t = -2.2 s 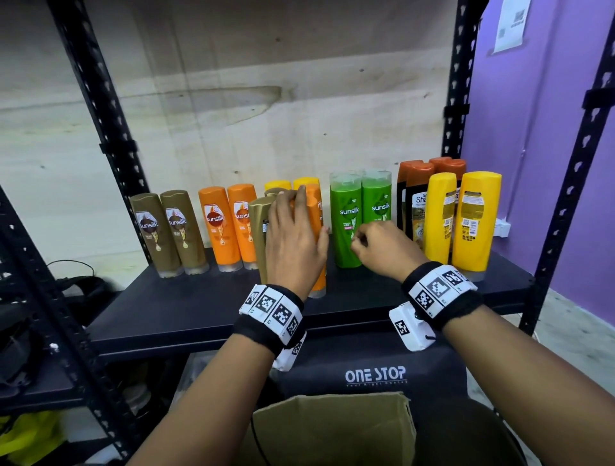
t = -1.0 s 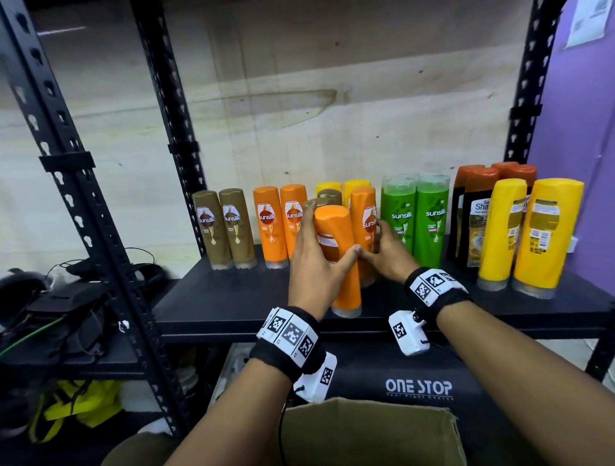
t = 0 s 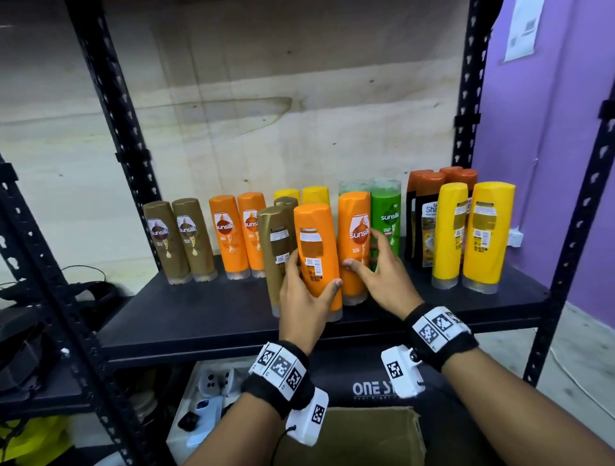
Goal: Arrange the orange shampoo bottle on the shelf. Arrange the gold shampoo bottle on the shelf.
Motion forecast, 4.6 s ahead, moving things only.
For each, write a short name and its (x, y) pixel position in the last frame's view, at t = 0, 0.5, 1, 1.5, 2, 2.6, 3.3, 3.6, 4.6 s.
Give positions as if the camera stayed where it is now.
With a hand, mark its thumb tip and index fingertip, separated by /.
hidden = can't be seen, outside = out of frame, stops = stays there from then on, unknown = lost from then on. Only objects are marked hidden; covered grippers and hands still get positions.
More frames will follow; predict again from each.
orange shampoo bottle: (318, 259) (358, 249) (365, 239) (365, 235) (366, 236) (369, 221) stops
orange shampoo bottle: (354, 247) (399, 246) (397, 238) (396, 235) (395, 236) (395, 192) stops
gold shampoo bottle: (277, 259) (277, 259) (277, 259) (277, 259) (277, 259) (277, 259) (277, 259) (280, 258) (258, 259)
gold shampoo bottle: (288, 209) (288, 209) (288, 209) (288, 209) (288, 209) (288, 209) (288, 209) (288, 209) (285, 248)
left hand: (340, 278)/(300, 246) (375, 267)/(340, 238) (381, 260)/(346, 233) (379, 257)/(344, 230) (377, 267)/(350, 245) (332, 278)/(328, 286) (288, 275)/(262, 257) (290, 277)/(271, 264) (267, 277)/(248, 265)
right hand: (345, 258)/(368, 227) (387, 257)/(412, 229) (385, 248)/(410, 223) (383, 246)/(409, 222) (388, 259)/(409, 226) (360, 267)/(363, 270) (307, 275)/(310, 277) (308, 274)/(311, 272) (288, 258)/(300, 242)

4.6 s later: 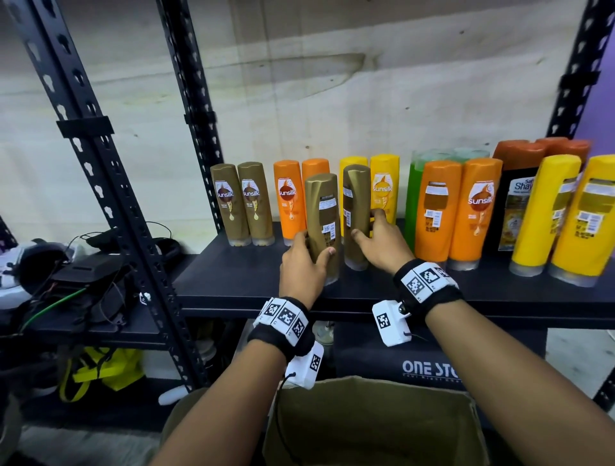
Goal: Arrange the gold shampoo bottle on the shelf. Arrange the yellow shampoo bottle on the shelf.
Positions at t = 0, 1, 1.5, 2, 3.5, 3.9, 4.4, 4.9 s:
gold shampoo bottle: (324, 227) (436, 234) (456, 228) stops
gold shampoo bottle: (357, 217) (479, 233) (494, 230) (492, 228) stops
yellow shampoo bottle: (591, 220) (591, 220) (591, 220) (591, 220) (591, 220) (597, 217) outside outside
left hand: (332, 246)/(313, 233) (442, 254)/(421, 237) (465, 251)/(441, 230) (460, 249)/(438, 226) (597, 226)/(550, 180) (579, 216)/(530, 194) (567, 233)/(534, 209) (588, 220)/(541, 203)
right hand: (353, 228)/(366, 214) (476, 250)/(489, 226) (493, 247)/(508, 223) (490, 244)/(507, 221) outside (602, 206)/outside outside outside

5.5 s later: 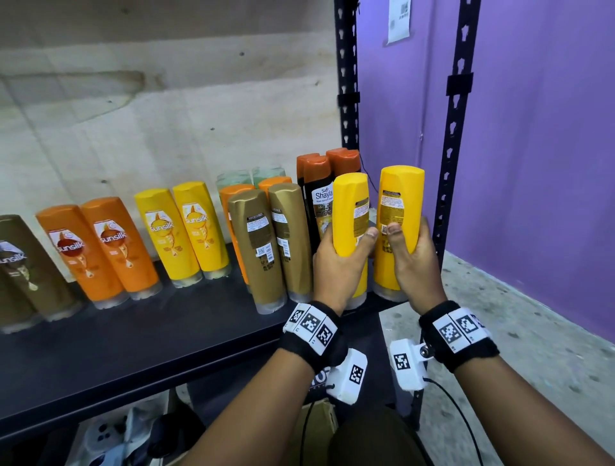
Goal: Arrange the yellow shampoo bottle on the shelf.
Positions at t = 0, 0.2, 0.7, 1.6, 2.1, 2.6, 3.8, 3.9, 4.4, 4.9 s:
yellow shampoo bottle: (351, 239) (337, 241) (229, 252) (139, 292) (147, 278) (135, 281) (147, 279) stops
yellow shampoo bottle: (398, 232) (390, 231) (291, 229) (197, 280) (195, 270) stops
left hand: (372, 228)/(361, 218) (361, 231)/(348, 219) (250, 236)/(241, 227) (163, 275)/(149, 270) (167, 265)/(153, 255) (124, 276)/(139, 256) (131, 277)/(144, 272) (143, 277)/(146, 270) (159, 279)/(152, 270) (160, 276)/(154, 266)
right hand: (395, 220)/(398, 206) (387, 219)/(391, 202) (284, 215)/(293, 190) (201, 264)/(207, 246) (202, 265)/(205, 245) (197, 264)/(199, 249) (199, 271)/(200, 264) (199, 271)/(202, 264) (196, 277)/(209, 270) (190, 280)/(205, 267)

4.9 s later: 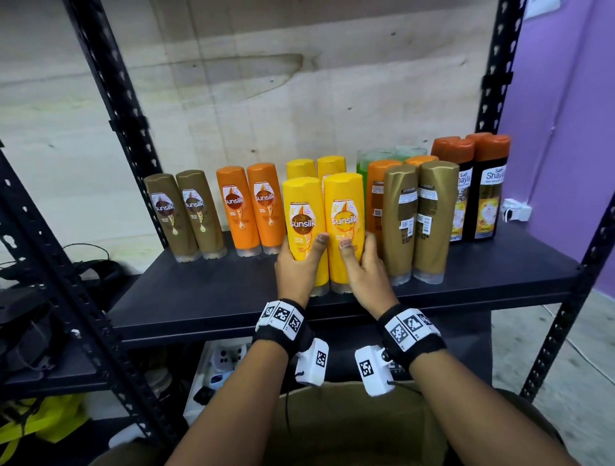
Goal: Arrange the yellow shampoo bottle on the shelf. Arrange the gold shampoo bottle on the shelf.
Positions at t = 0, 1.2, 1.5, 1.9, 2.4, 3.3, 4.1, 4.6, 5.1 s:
gold shampoo bottle: (399, 224) (399, 224) (399, 224) (399, 224) (399, 224) (399, 224) (399, 224) (399, 225) (371, 229)
gold shampoo bottle: (434, 222) (434, 222) (434, 222) (434, 222) (434, 222) (434, 222) (434, 222) (435, 223) (409, 226)
yellow shampoo bottle: (307, 234) (305, 230) (303, 218) (303, 212) stops
yellow shampoo bottle: (345, 232) (341, 226) (335, 215) (334, 210) (335, 207) (334, 165) stops
left hand: (323, 231)/(307, 224) (318, 231)/(289, 205) (316, 221)/(289, 199) (314, 217)/(290, 194) (314, 216)/(289, 193) (304, 225)/(302, 229) (401, 243)/(378, 222) (410, 243)/(384, 222) (382, 245)/(358, 227)
right hand: (343, 240)/(348, 232) (326, 238)/(363, 189) (321, 229)/(356, 186) (321, 224)/(355, 184) (323, 222)/(353, 185) (329, 245)/(333, 241) (453, 238)/(459, 223) (427, 239)/(448, 216) (405, 236)/(418, 220)

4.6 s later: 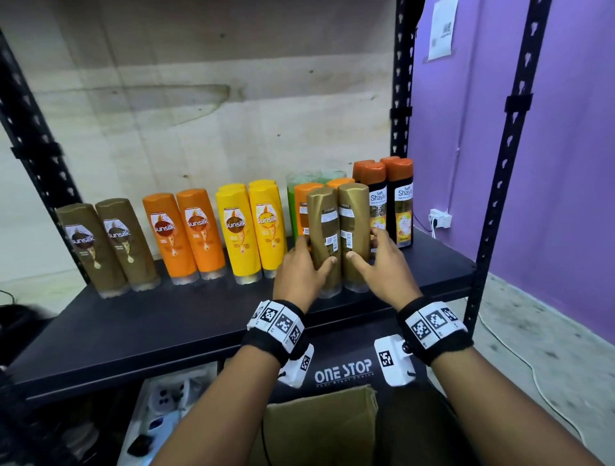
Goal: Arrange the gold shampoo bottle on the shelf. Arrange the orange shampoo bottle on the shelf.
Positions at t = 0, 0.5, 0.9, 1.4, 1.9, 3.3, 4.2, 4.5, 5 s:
orange shampoo bottle: (302, 217) (302, 217) (302, 217) (302, 217) (302, 217) (315, 229) (315, 247) stops
orange shampoo bottle: (339, 183) (339, 183) (339, 183) (339, 183) (339, 183) (346, 227) (366, 240) stops
gold shampoo bottle: (325, 241) (299, 247) (254, 255) (241, 248) stops
gold shampoo bottle: (355, 237) (332, 242) (290, 253) (274, 245) (272, 240) stops
left hand: (335, 257)/(313, 239) (310, 261)/(288, 246) (265, 267)/(245, 257) (251, 262)/(232, 248) (250, 265)/(232, 249) (325, 264)/(296, 231) (331, 284)/(298, 250) (335, 268)/(297, 241) (334, 251)/(298, 233)
right hand: (350, 252)/(366, 230) (330, 251)/(341, 236) (288, 262)/(298, 245) (272, 255)/(285, 245) (273, 255)/(286, 244) (337, 250)/(357, 230) (353, 265)/(370, 243) (351, 258)/(371, 235) (345, 241)/(360, 228)

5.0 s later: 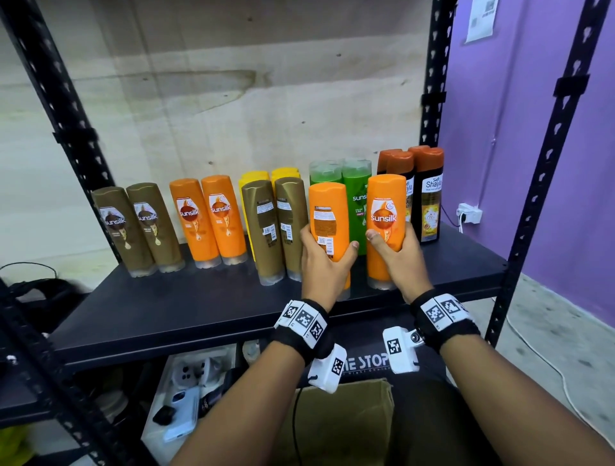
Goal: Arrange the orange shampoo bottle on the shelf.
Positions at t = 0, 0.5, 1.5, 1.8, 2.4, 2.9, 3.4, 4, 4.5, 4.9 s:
orange shampoo bottle: (331, 236) (272, 245) (167, 259) (168, 259) (166, 259) (163, 259) (169, 259) (163, 261) (168, 259) (172, 258)
orange shampoo bottle: (385, 231) (323, 235) (211, 253) (212, 252) (204, 254) (200, 255) (198, 256) (197, 256) (204, 254) (199, 256)
left hand: (355, 243)/(319, 222) (296, 246)/(260, 230) (195, 255)/(148, 239) (192, 260)/(145, 250) (172, 264)/(155, 249) (162, 257)/(153, 251) (149, 257)/(164, 251) (143, 253)/(159, 249) (178, 257)/(147, 238) (181, 257)/(146, 231)
right hand: (367, 233)/(383, 220) (306, 236)/(322, 226) (200, 257)/(219, 241) (205, 260)/(226, 249) (201, 262)/(214, 247) (199, 263)/(212, 248) (196, 264)/(209, 247) (197, 263)/(207, 247) (187, 270)/(223, 227) (184, 264)/(218, 201)

